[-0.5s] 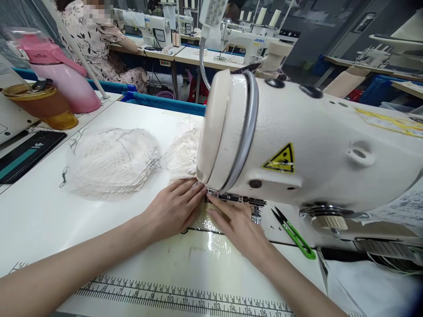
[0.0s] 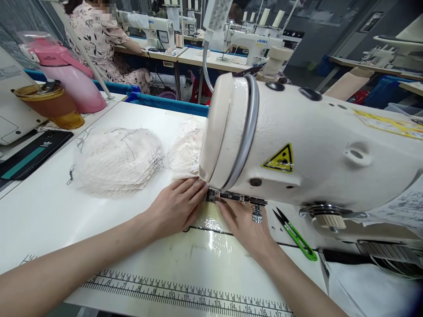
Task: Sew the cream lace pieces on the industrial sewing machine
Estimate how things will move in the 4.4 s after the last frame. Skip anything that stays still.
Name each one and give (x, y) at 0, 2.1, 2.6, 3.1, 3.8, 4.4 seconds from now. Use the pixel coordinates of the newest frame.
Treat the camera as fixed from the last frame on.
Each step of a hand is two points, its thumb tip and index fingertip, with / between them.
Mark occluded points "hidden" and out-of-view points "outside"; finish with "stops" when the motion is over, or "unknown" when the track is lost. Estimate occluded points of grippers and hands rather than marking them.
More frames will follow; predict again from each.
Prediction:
cream lace piece: (118, 158) hidden hidden hidden (208, 284) (192, 248)

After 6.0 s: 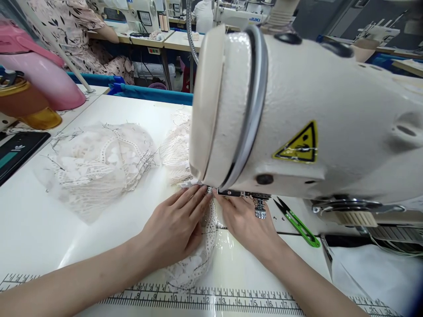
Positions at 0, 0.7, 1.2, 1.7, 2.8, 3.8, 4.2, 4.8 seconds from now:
cream lace piece: (197, 240) (199, 235) (197, 230) (188, 217) (191, 204) (198, 196) (194, 192) (192, 187)
left hand: (202, 225)/(212, 196) (204, 220)/(212, 194) (204, 219)/(212, 193) (184, 293)/(191, 280) (194, 222)/(202, 224) (196, 223)/(214, 208) (194, 219)/(213, 212) (190, 209)/(198, 207)
right hand: (231, 208)/(216, 191) (231, 203)/(213, 185) (233, 204)/(215, 188) (232, 216)/(219, 220) (220, 221)/(210, 223) (224, 210)/(215, 206) (221, 213)/(211, 210) (212, 211)/(202, 212)

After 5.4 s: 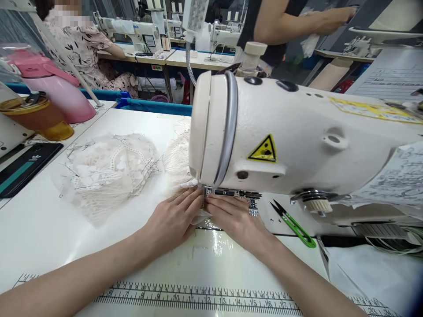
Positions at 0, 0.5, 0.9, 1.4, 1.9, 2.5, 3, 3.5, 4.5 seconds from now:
cream lace piece: (192, 187) (192, 186) (191, 185) (191, 185) (190, 182) (189, 182) (188, 180) (187, 178) (186, 175)
right hand: (215, 210)/(204, 209) (220, 206)/(210, 202) (222, 203)/(210, 200) (225, 204)/(210, 200) (214, 209)/(204, 211) (214, 211)/(205, 213) (215, 209)/(208, 209) (223, 203)/(219, 199) (213, 210)/(206, 210)

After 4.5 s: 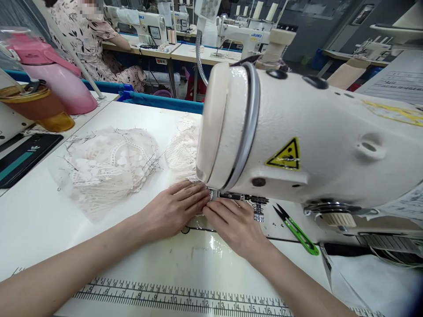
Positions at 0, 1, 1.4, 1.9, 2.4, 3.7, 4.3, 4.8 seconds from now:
cream lace piece: (188, 174) (188, 171) (188, 171) (187, 170) (189, 170) (186, 163) (185, 160) (190, 158)
left hand: (198, 210)/(210, 200) (200, 212)/(209, 198) (201, 213)/(209, 198) (201, 213)/(210, 199) (203, 212)/(212, 196) (201, 206)/(202, 196) (203, 196)/(199, 189) (163, 177)/(174, 166)
right hand: (215, 211)/(207, 211) (210, 220)/(207, 210) (212, 217)/(209, 207) (218, 213)/(214, 200) (220, 212)/(215, 197) (211, 212)/(209, 196) (225, 199)/(218, 200) (227, 199)/(221, 197)

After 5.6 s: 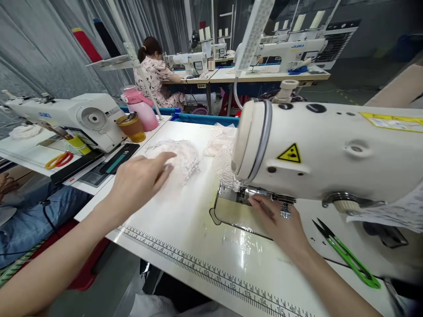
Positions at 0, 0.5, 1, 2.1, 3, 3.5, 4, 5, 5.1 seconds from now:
cream lace piece: (165, 176) (219, 247) (216, 247) (227, 222) (226, 211) (225, 210) (223, 205) (230, 192) (230, 192)
left hand: (172, 167)/(174, 159) (226, 228)/(238, 225) (235, 208)/(236, 203) (234, 215)/(243, 207) (227, 206)/(242, 199) (231, 205)/(242, 199) (206, 228)/(203, 226) (229, 202)/(235, 207) (229, 204)/(240, 202)
right hand: (253, 202)/(250, 203) (256, 201)/(250, 202) (243, 219)/(243, 209) (254, 217)/(242, 207) (251, 215)/(245, 203) (248, 214)/(244, 202) (254, 218)/(240, 213) (252, 214)/(241, 211) (252, 213)/(241, 211)

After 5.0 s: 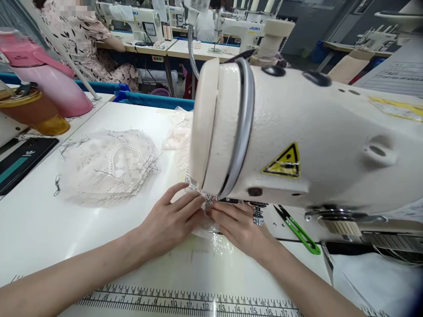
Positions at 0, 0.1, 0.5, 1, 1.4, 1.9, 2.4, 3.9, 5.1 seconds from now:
cream lace piece: (195, 197) (195, 197) (195, 196) (193, 193) (194, 192) (194, 189) (193, 182) (191, 179) (188, 178)
left hand: (195, 209)/(202, 212) (195, 211)/(208, 205) (190, 215)/(210, 201) (189, 217)/(209, 199) (198, 216)/(209, 200) (198, 213)/(211, 201) (187, 210)/(206, 200) (199, 215)/(209, 201) (188, 212)/(197, 208)
right hand: (221, 215)/(209, 213) (221, 214)/(209, 214) (219, 215)/(206, 215) (223, 211)/(211, 212) (225, 210)/(214, 204) (222, 211)/(211, 205) (214, 213)/(204, 211) (224, 206)/(213, 200) (216, 212)/(210, 214)

